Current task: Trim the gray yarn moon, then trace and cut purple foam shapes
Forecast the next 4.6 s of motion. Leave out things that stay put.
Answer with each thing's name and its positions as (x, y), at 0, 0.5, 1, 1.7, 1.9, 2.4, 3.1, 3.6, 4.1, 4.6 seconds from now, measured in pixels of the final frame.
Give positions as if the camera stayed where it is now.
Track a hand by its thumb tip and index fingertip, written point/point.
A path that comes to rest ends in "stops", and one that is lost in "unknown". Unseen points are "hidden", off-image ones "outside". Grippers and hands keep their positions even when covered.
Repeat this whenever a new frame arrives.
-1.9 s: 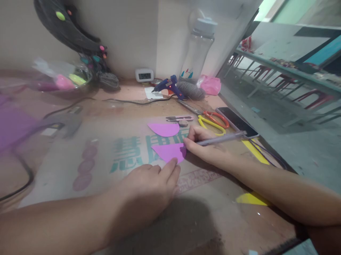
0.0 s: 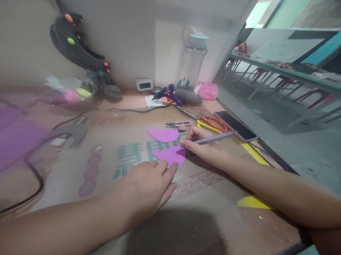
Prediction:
lavender pen: (209, 139) (210, 139) (212, 141) (207, 140) (207, 139) (204, 141) stops
right hand: (178, 140)/(189, 143) (179, 138)/(185, 143) (184, 133)/(186, 139) (180, 142)/(191, 145) (180, 142)/(190, 145) (177, 143)/(188, 146) (180, 142)/(190, 145) (178, 141)/(188, 144) (175, 142)/(186, 144) (179, 141)/(189, 144)

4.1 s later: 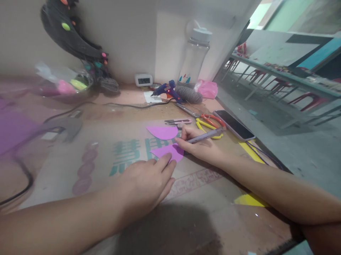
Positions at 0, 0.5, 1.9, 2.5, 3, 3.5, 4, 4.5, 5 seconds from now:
lavender pen: (201, 137) (203, 137) (207, 137) (204, 137) (201, 138) (208, 134) (210, 131) (198, 141) (203, 163)
small gray eraser: (180, 126) (180, 126) (180, 126) (180, 126) (180, 126) (180, 126) (180, 126) (181, 129) (178, 149)
right hand: (175, 140)/(186, 142) (179, 139)/(188, 142) (178, 135)/(188, 139) (178, 140)/(187, 143) (174, 141)/(185, 143) (179, 138)/(189, 142) (187, 123)/(185, 125) (182, 131)/(182, 129) (185, 149)/(179, 148)

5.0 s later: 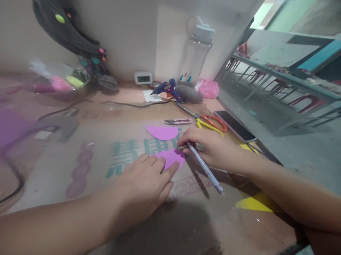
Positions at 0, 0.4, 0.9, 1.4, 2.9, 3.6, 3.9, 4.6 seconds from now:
lavender pen: (204, 166) (203, 176) (195, 178) (185, 168) (192, 169) (195, 160) (231, 136) (219, 140)
purple foam half-heart: (170, 158) (166, 161) (163, 165) (164, 163) (166, 161) (167, 162) (176, 153) (168, 152)
small gray eraser: (178, 150) (178, 155) (171, 158) (167, 153) (172, 151) (175, 142) (182, 140) (182, 144)
left hand: (169, 180)/(177, 164) (166, 196)/(178, 174) (171, 196)/(178, 173) (173, 197)/(178, 176) (171, 197)/(178, 177) (173, 197)/(179, 176) (174, 189)/(177, 167) (176, 187)/(177, 165)
right hand: (185, 150)/(179, 149) (187, 157)/(180, 158) (177, 158)/(172, 160) (174, 154)/(170, 157) (181, 152)/(174, 156) (179, 141)/(176, 141) (196, 121)/(187, 129) (187, 134)/(187, 138)

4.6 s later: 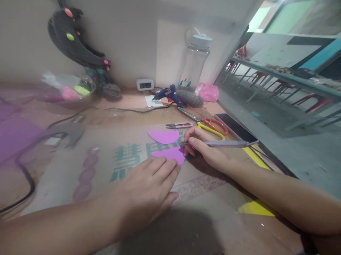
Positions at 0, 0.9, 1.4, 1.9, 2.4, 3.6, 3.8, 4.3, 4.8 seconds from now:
lavender pen: (218, 144) (214, 148) (214, 140) (213, 141) (214, 140) (211, 141) (210, 141) (208, 143) (208, 135)
small gray eraser: (182, 148) hidden hidden hidden hidden hidden hidden hidden (191, 130)
left hand: (178, 191)/(179, 169) (177, 189)/(170, 162) (174, 187)/(170, 166) (175, 186)/(173, 164) (175, 185)/(169, 166) (174, 185)/(174, 166) (175, 185)/(172, 166) (175, 184)/(171, 168) (173, 185)/(170, 169)
right hand: (187, 138)/(188, 142) (180, 145)/(189, 145) (181, 139)/(192, 144) (180, 140)/(192, 145) (182, 136)/(188, 143) (180, 141)/(189, 145) (180, 142)/(187, 145) (178, 143)/(188, 145) (190, 128)/(187, 129)

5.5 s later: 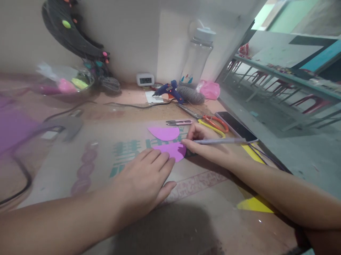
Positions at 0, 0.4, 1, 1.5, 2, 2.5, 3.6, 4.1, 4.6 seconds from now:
lavender pen: (214, 141) (212, 144) (212, 144) (211, 137) (208, 138) (207, 136) (206, 136) (205, 135) (209, 132)
right hand: (181, 142)/(191, 142) (181, 146)/(192, 150) (181, 145)/(192, 148) (184, 138)/(193, 142) (183, 138)/(192, 142) (181, 140)/(192, 142) (181, 138)/(190, 141) (181, 137)/(189, 140) (183, 135)/(192, 138)

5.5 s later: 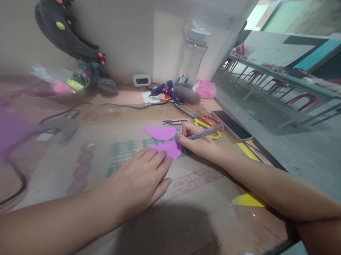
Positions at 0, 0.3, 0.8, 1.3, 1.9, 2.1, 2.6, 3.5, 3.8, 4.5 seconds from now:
lavender pen: (201, 133) (202, 133) (203, 130) (205, 160) (192, 134) (192, 136) (191, 139) (204, 126) (208, 134) (201, 135)
left hand: (169, 177)/(170, 163) (169, 178)/(170, 163) (169, 178)/(170, 163) (173, 170)/(168, 167) (168, 163)/(170, 166) (168, 162)/(170, 165) (167, 161)/(169, 164) (169, 165)/(170, 167) (175, 181)/(176, 168) (174, 182)/(175, 167)
right hand: (179, 136)/(187, 138) (181, 136)/(188, 138) (179, 134)/(188, 137) (166, 172)/(176, 165) (211, 106)/(214, 123) (211, 106)/(214, 124) (209, 108)/(214, 126) (194, 114)/(178, 133) (174, 136)/(186, 138) (177, 138)/(185, 140)

